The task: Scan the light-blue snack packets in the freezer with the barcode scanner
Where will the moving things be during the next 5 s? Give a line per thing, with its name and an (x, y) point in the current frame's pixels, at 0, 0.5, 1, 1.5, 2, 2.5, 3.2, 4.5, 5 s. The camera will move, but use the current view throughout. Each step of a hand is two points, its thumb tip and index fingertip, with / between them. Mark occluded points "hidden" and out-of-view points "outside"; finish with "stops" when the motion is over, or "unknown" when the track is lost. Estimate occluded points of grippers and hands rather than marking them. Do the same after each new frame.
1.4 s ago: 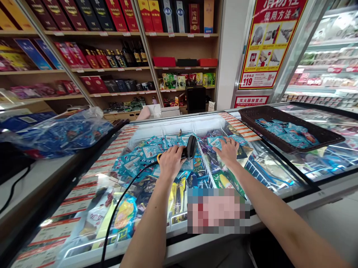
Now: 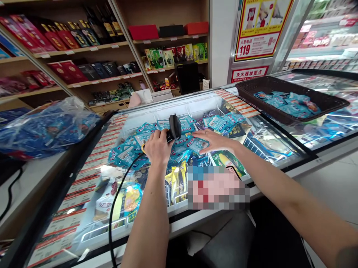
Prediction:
black corded barcode scanner: (173, 130) (175, 130) (177, 130) (191, 137) (192, 138) (192, 138) (192, 138) (171, 129) (166, 130)
light-blue snack packet: (196, 144) (198, 145) (204, 137) (206, 120) (205, 122) (205, 122) (207, 120) (218, 119) (216, 121)
left hand: (173, 140)/(168, 131) (174, 139)/(170, 132) (176, 140)/(172, 132) (185, 145)/(185, 136) (187, 147)/(186, 137) (187, 147)/(186, 137) (186, 147)/(186, 138) (170, 139)/(166, 131) (166, 140)/(160, 132)
right hand: (201, 154)/(191, 136) (198, 147)/(195, 136) (207, 130)/(209, 129) (213, 123)/(215, 119) (212, 123)/(213, 119) (212, 123)/(213, 119) (214, 121)/(215, 117) (212, 127)/(210, 123) (186, 131)/(186, 119)

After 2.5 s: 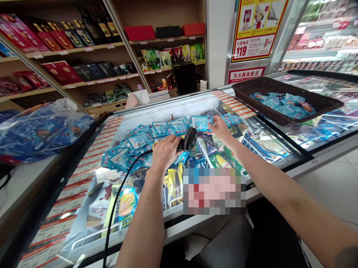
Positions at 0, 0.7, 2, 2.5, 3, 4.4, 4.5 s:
black corded barcode scanner: (188, 141) (188, 140) (166, 132) (161, 132) (162, 134) (184, 140) (185, 141)
light-blue snack packet: (201, 124) (203, 122) (214, 120) (212, 122) (212, 122) hidden hidden
light-blue snack packet: hidden hidden (180, 126) (180, 126) (180, 129) (200, 127) (200, 127)
left hand: (182, 150)/(182, 140) (182, 149)/(182, 140) (165, 142)/(160, 134) (161, 143)/(155, 134) (162, 144)/(156, 135) (179, 149)/(178, 140) (179, 150)/(179, 140)
right hand: (208, 125)/(209, 121) (210, 123)/(211, 119) (208, 129)/(206, 125) (182, 133)/(182, 121) (179, 138)/(179, 125) (207, 127)/(206, 120) (207, 128)/(206, 120)

